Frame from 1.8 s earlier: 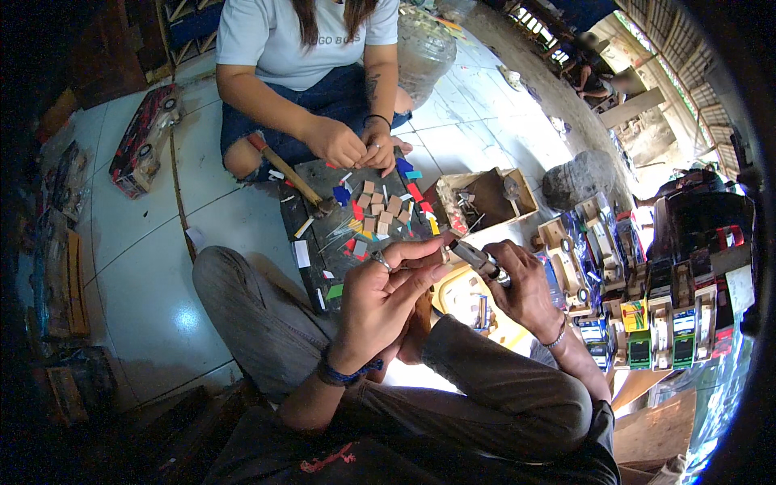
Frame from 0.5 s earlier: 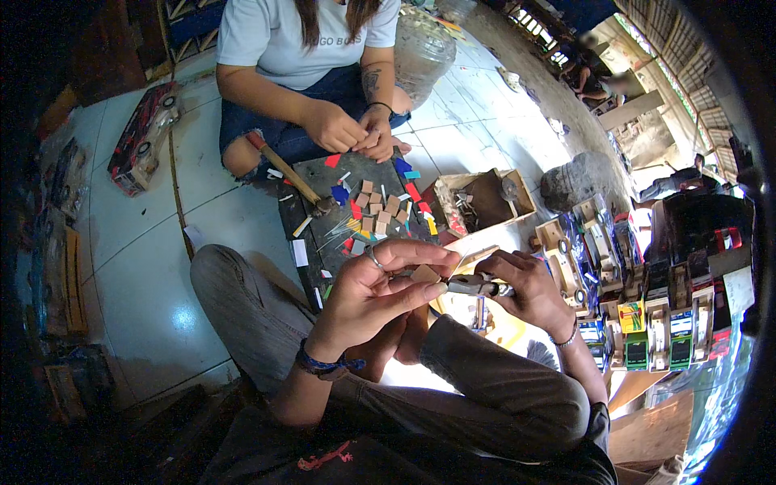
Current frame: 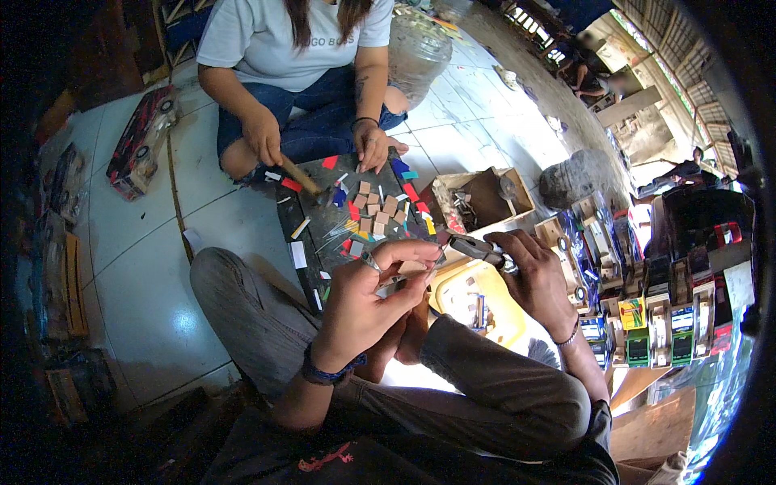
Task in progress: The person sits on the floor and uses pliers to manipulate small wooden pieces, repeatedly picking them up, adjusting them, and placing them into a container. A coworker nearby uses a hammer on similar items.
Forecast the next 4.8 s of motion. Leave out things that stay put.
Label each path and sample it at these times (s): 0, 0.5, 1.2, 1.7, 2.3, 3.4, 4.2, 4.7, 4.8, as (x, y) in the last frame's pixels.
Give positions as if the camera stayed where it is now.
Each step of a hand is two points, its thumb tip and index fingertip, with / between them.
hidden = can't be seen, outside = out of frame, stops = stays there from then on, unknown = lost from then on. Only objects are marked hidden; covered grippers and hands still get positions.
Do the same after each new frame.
metal pliers: (475, 249) (474, 248) (474, 250) (468, 259) (469, 286) (461, 233) (515, 254) (470, 305) (465, 302)
small reddish wooden piece on a wire: (443, 238) (440, 237) (442, 237) (444, 239) (441, 270) hidden hidden hidden hidden
left hand: (424, 283)/(429, 250) (421, 277)/(425, 244) (426, 274)/(426, 237) (429, 265)/(429, 257) (427, 280)/(425, 271) (440, 286)/(440, 269) (405, 285)/(403, 260) stops
right hand: (508, 271)/(496, 240) (507, 272)/(500, 245) (497, 275)/(496, 248) (480, 280)/(482, 257) (470, 325)/(476, 328) (454, 273)/(456, 282) (510, 269)/(512, 270) (483, 318)/(485, 315) (479, 314)/(480, 309)

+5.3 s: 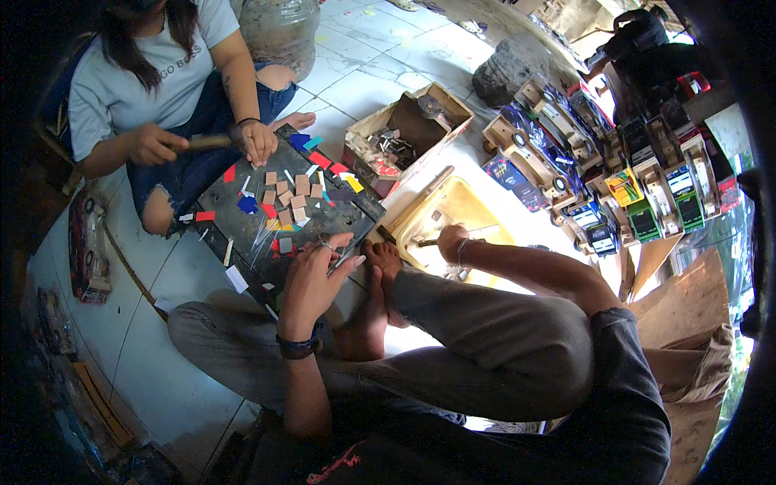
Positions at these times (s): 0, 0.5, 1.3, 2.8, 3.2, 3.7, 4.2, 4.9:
metal pliers: (430, 242) (428, 251) (458, 231) (470, 183) (453, 177) (395, 253) (388, 244) (433, 161)
left hand: (357, 261)/(347, 235) (359, 260)/(347, 238) (419, 245)/(426, 237) (436, 249)/(442, 240) (433, 233)/(434, 228) (380, 251)/(395, 250) (359, 247)/(367, 236) (362, 246)/(364, 235)
right hand: (450, 253)/(450, 246) (448, 256)/(445, 253) (465, 245)/(450, 235) (484, 201)/(472, 190) (478, 202)/(456, 187) (424, 267)/(393, 251) (393, 257)/(385, 252) (428, 167)/(431, 175)

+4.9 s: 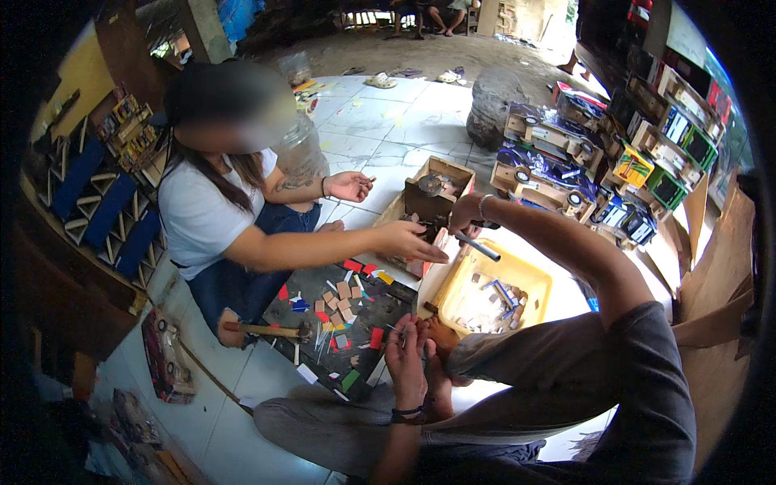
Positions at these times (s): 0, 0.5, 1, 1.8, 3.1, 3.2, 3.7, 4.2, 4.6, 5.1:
metal pliers: (453, 229) (453, 228) (407, 276) (399, 285) (401, 280) (400, 283) (409, 280) stops
small tan wooden block: hidden hidden hidden (382, 308) (362, 310) (361, 312) (367, 317) (367, 319) (367, 319) (371, 314)
small reddish wooden piece on a wire: hidden (420, 324) (400, 316) hidden hidden hidden (372, 285) stops
left hand: (406, 326)/(408, 316) (421, 328)/(420, 316) (406, 323)/(399, 307) (385, 316)/(376, 307) (358, 320)/(351, 299) (362, 322)/(351, 301) (378, 325)/(360, 301) stops
right hand: (451, 237)/(457, 243) (447, 232)/(453, 235) (442, 280)/(420, 267) (431, 278)/(405, 270) (432, 273)/(393, 256) (432, 275)/(392, 257) (438, 276)/(397, 258) (440, 276)/(399, 260) (441, 278)/(401, 261) (438, 284)/(404, 264)

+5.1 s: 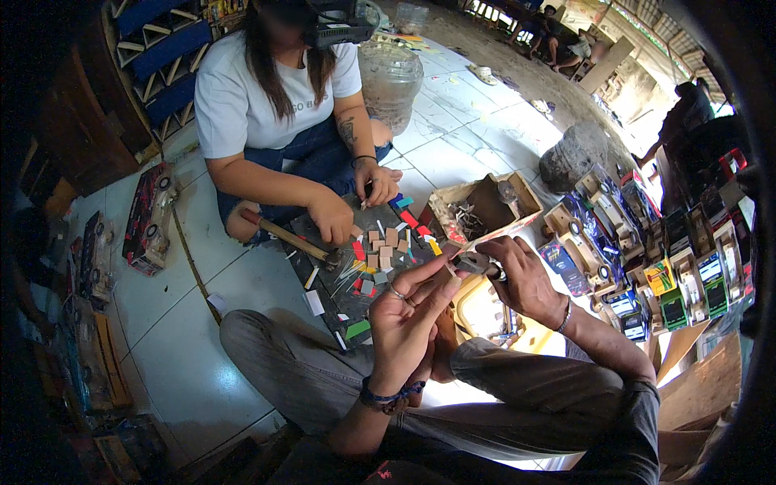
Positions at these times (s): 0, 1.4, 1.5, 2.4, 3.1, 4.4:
metal pliers: (477, 263) (461, 274) (461, 273) (465, 261) (465, 287) (524, 263)
small tan wooden block: (445, 275) hidden hidden (420, 281) hidden hidden
left hand: (448, 287)/(440, 258) (424, 290)/(424, 265) (423, 292)/(425, 268) (431, 288)/(428, 266) (429, 297)/(422, 285) (466, 340)/(461, 319)
right hand: (493, 278)/(481, 245) (479, 293)/(470, 266) (483, 288)/(472, 261) (484, 279)/(482, 256) (484, 311)/(474, 299) (524, 277)/(528, 281)

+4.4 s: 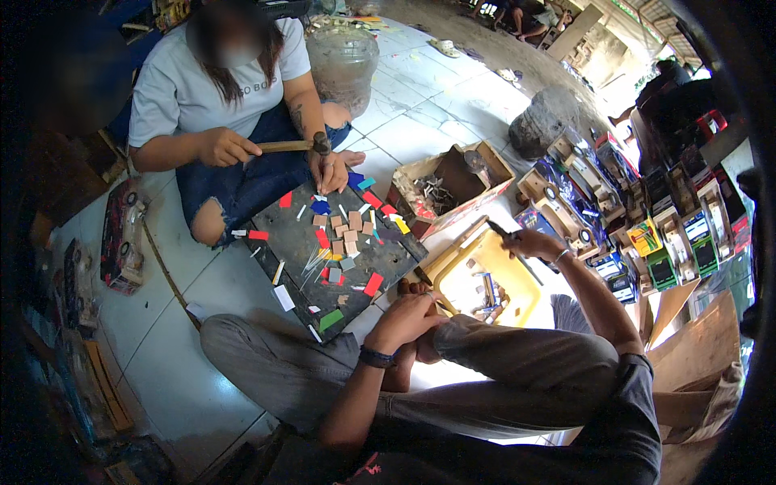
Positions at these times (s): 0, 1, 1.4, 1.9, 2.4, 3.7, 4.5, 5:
metal pliers: (501, 233) (487, 292) (485, 287) (487, 273) (490, 265) (469, 188) (474, 219) (475, 223)
small reddish wooden piece on a wire: hidden hidden hidden hidden (471, 266) (441, 187) (442, 216) (444, 222)
left hand: (447, 319)/(440, 297) (443, 306)/(449, 300) (449, 304)/(444, 303) (461, 290)/(462, 287) (466, 273)/(467, 269) (426, 210)/(415, 206) (438, 252)/(415, 219) (449, 267)/(418, 227)
right hand: (502, 247)/(506, 251) (500, 304)/(505, 306) (501, 300)/(503, 302) (501, 289)/(502, 288) (501, 276)/(505, 275) (483, 209)/(476, 179) (483, 233)/(473, 189) (479, 234)/(471, 192)

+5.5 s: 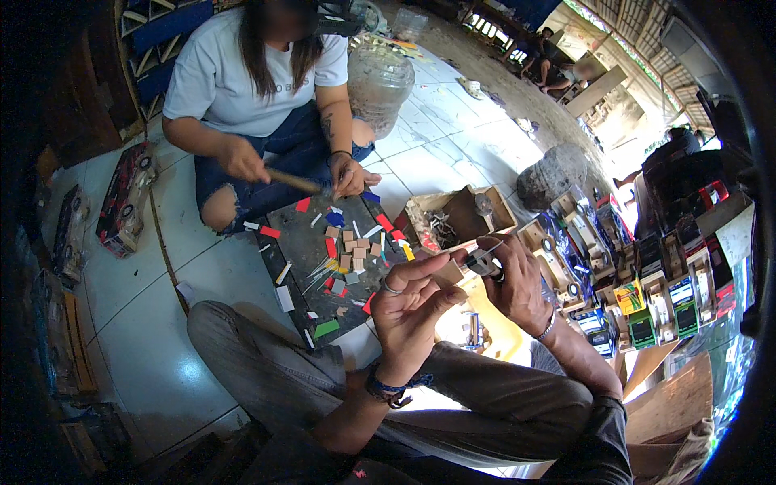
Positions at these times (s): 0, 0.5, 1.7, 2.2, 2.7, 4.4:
metal pliers: (483, 263) (482, 265) (473, 280) (471, 281) (477, 259) (481, 239)
small tan wooden block: (447, 275) (447, 276) (430, 279) (428, 278) hidden hidden
small reddish wooden piece on a wire: (460, 257) (460, 258) (449, 294) (445, 295) hidden (467, 258)
left hand: (460, 298)/(441, 258) (461, 301)/(442, 260) (431, 289)/(435, 259) (432, 295)/(436, 267) (437, 296)/(436, 273) (434, 281)/(425, 263)
right hand: (480, 276)/(485, 239) (478, 279)/(484, 243) (478, 307)/(479, 279) (479, 301)/(478, 273) (490, 275)/(492, 249) (466, 275)/(466, 257)

